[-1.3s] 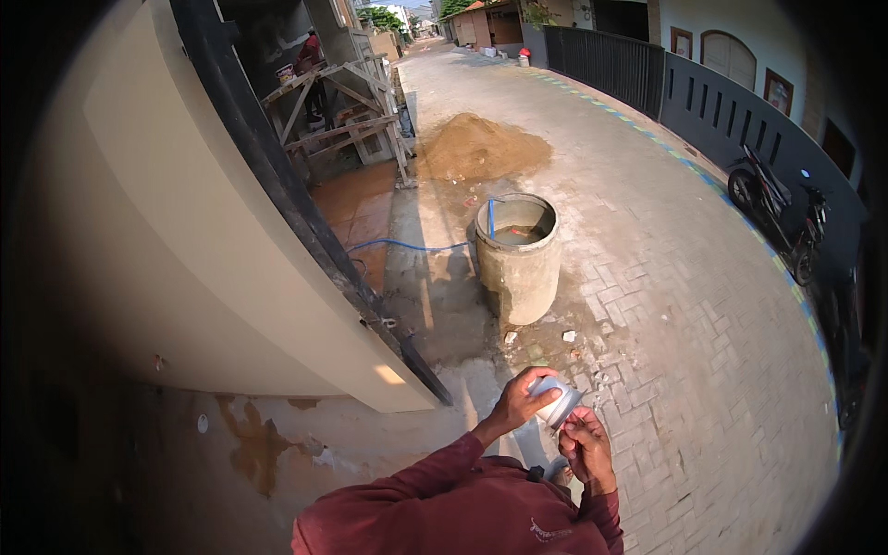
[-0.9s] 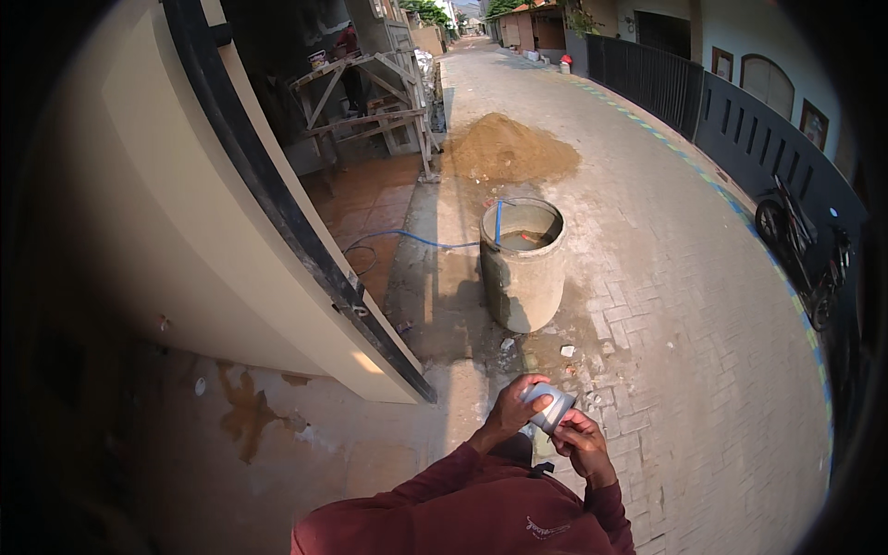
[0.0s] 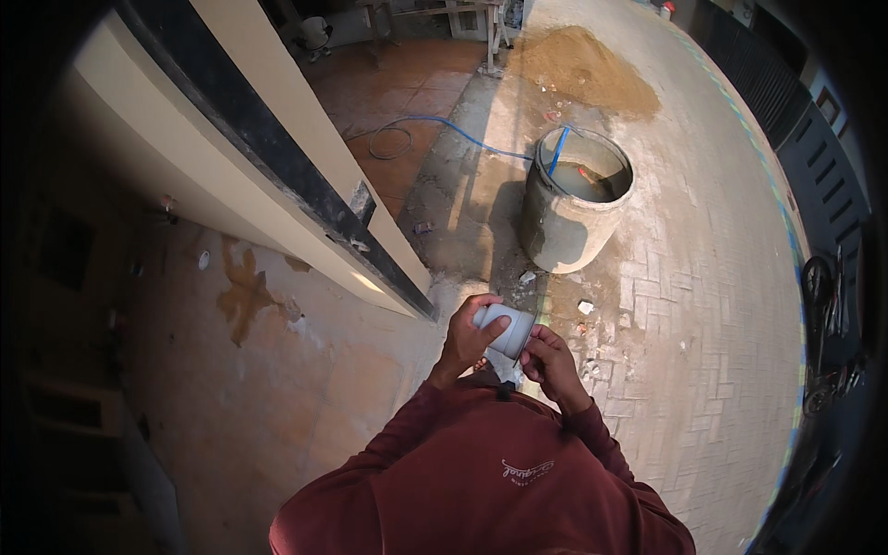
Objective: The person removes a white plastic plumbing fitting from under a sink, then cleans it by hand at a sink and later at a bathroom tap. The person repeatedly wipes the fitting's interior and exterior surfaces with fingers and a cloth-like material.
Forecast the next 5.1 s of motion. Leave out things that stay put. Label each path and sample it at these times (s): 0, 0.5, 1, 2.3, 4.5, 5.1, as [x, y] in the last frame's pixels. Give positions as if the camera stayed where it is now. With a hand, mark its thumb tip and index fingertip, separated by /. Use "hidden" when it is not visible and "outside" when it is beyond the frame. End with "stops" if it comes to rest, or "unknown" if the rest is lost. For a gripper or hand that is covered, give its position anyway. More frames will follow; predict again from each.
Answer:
white plastic drain fitting with metal rim: [505, 329] [475, 258] [477, 200] [423, 54] outside outside
small red-handled tool: [524, 359] hidden hidden hidden outside outside
left hand: [507, 319]/[498, 301] [463, 241]/[464, 230] [461, 170]/[469, 185] [419, 47]/[419, 56] outside outside
right hand: [527, 339]/[523, 331] [487, 264]/[473, 262] [482, 208]/[480, 209] [431, 64]/[434, 66] outside outside

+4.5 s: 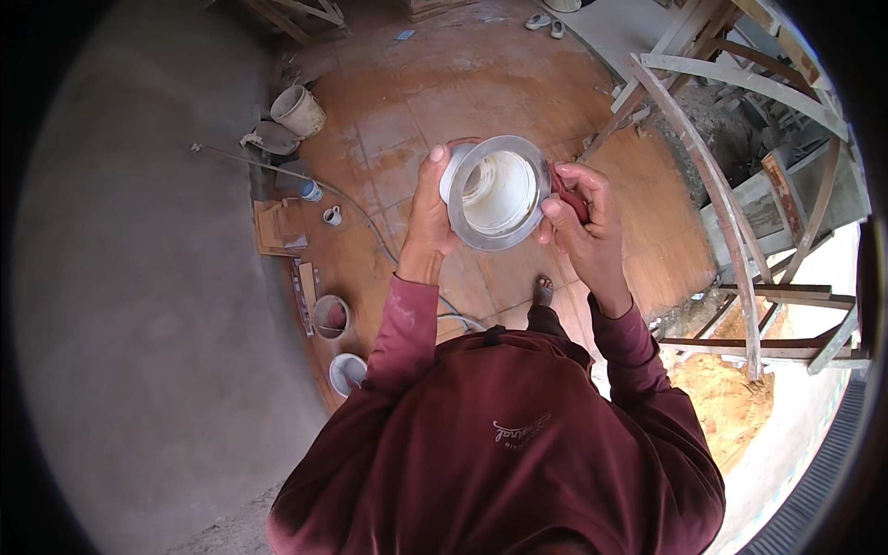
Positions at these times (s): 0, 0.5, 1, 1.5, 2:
white plastic drain fitting with metal rim: [494, 191] [487, 78] [465, 31] outside [494, 6]
small red-handled tool: [569, 200] [573, 80] [514, 58] [539, 35] [541, 53]
left hand: [430, 141]/[479, 141] [432, 68]/[459, 49] [434, 17]/[440, 12] outside outside
right hand: [546, 205]/[555, 171] [551, 86]/[549, 62] [519, 65]/[508, 44] [542, 50]/[538, 31] [523, 51]/[518, 36]

